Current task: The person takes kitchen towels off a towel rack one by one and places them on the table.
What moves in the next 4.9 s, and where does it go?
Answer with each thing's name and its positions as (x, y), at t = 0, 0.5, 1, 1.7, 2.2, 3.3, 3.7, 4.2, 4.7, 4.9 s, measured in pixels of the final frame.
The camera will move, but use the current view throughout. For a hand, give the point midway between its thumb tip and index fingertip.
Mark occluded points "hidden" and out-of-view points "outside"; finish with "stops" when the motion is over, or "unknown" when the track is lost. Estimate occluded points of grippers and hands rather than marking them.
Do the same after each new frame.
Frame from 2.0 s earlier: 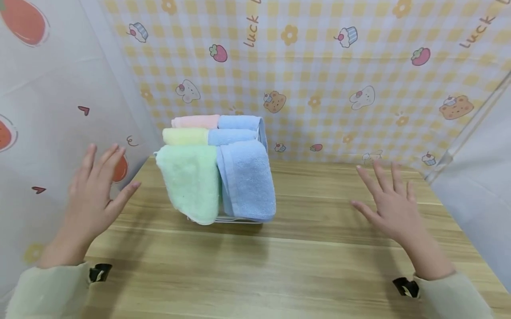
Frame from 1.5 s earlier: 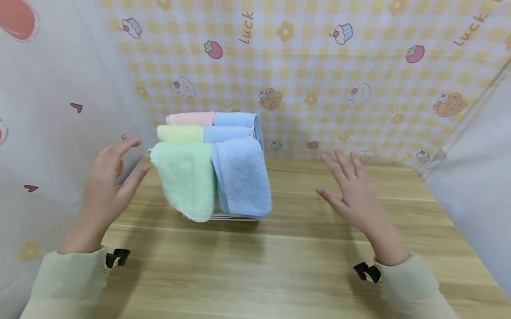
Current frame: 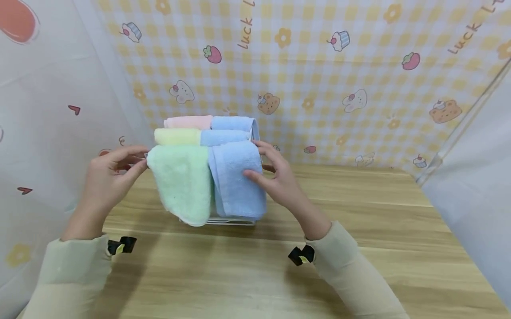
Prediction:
blue towel: (238, 179) (240, 178) (238, 170) (241, 156) (246, 148) (299, 117) (319, 135) (299, 168) (285, 167) (281, 172)
right hand: (244, 165) (242, 160) (237, 148) (248, 133) (255, 122) (333, 97) (340, 115) (307, 158) (292, 157) (289, 158)

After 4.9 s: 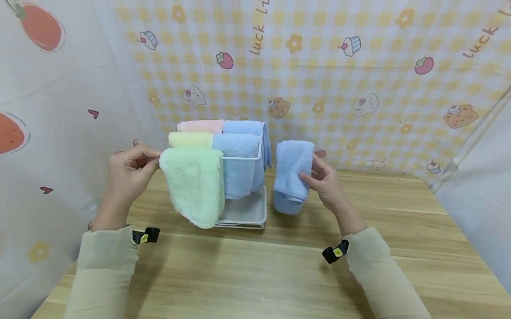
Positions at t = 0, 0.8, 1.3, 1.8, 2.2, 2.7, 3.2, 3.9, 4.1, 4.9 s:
blue towel: (292, 175) (287, 177) (290, 180) (290, 183) (290, 187) (288, 187) stops
right hand: (300, 162) (295, 165) (299, 168) (298, 170) (297, 176) (296, 187) (297, 177) (270, 180) (256, 181) (211, 166)

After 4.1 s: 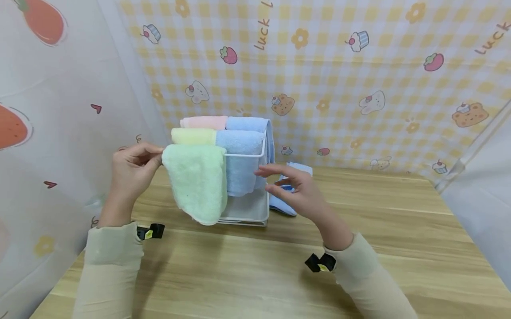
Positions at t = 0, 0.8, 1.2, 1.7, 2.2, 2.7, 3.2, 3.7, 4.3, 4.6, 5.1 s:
green towel: (196, 183) (196, 183) (195, 181) (196, 180) (197, 176) (214, 169) (230, 154) (238, 145) (259, 128) (269, 123) (290, 119)
right hand: (259, 179) (214, 163) (201, 164) (200, 163) (204, 161) (225, 158) (246, 145) (258, 137) (283, 127) (298, 125) (319, 124)

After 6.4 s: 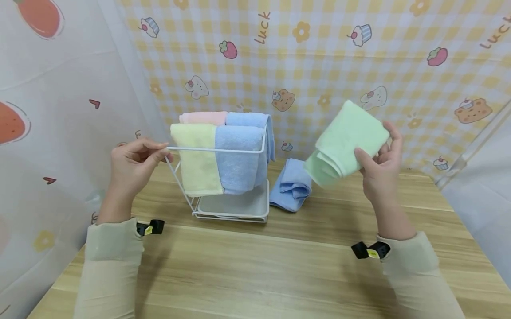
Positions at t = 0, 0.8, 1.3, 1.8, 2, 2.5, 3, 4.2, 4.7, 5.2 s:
green towel: (348, 143) (332, 185) (328, 190) (327, 190) (327, 190) (332, 176) stops
right hand: (370, 135) (344, 167) (336, 170) (339, 177) (339, 177) (346, 176) (337, 168) (239, 125) (237, 134) (241, 136)

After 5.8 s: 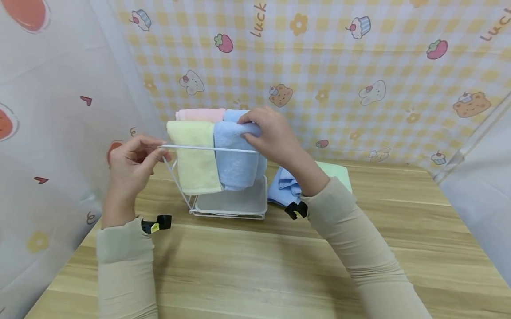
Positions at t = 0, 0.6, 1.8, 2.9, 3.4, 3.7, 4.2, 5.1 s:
blue towel: (237, 155) (236, 150) (238, 133) (251, 113) (274, 102) (283, 100) (301, 103) (372, 146)
right hand: (237, 130) (237, 123) (252, 108) (281, 94) (311, 88) (321, 91) (340, 95) (409, 133)

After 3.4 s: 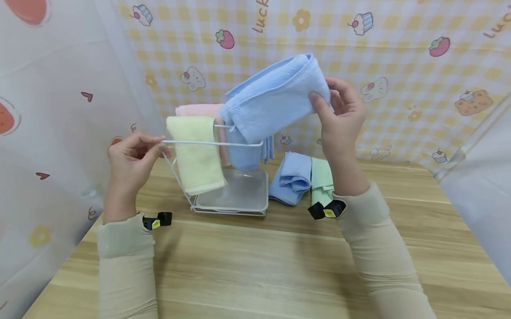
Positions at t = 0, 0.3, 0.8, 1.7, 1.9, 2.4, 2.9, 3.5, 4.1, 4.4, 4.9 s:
blue towel: (276, 98) (285, 97) (303, 100) (373, 143) (386, 162) (389, 184) (381, 191) (368, 188) (368, 192) stops
right hand: (314, 85) (323, 88) (342, 92) (411, 131) (421, 143) (418, 162) (396, 165) (370, 158) (365, 165) (363, 168) (362, 170)

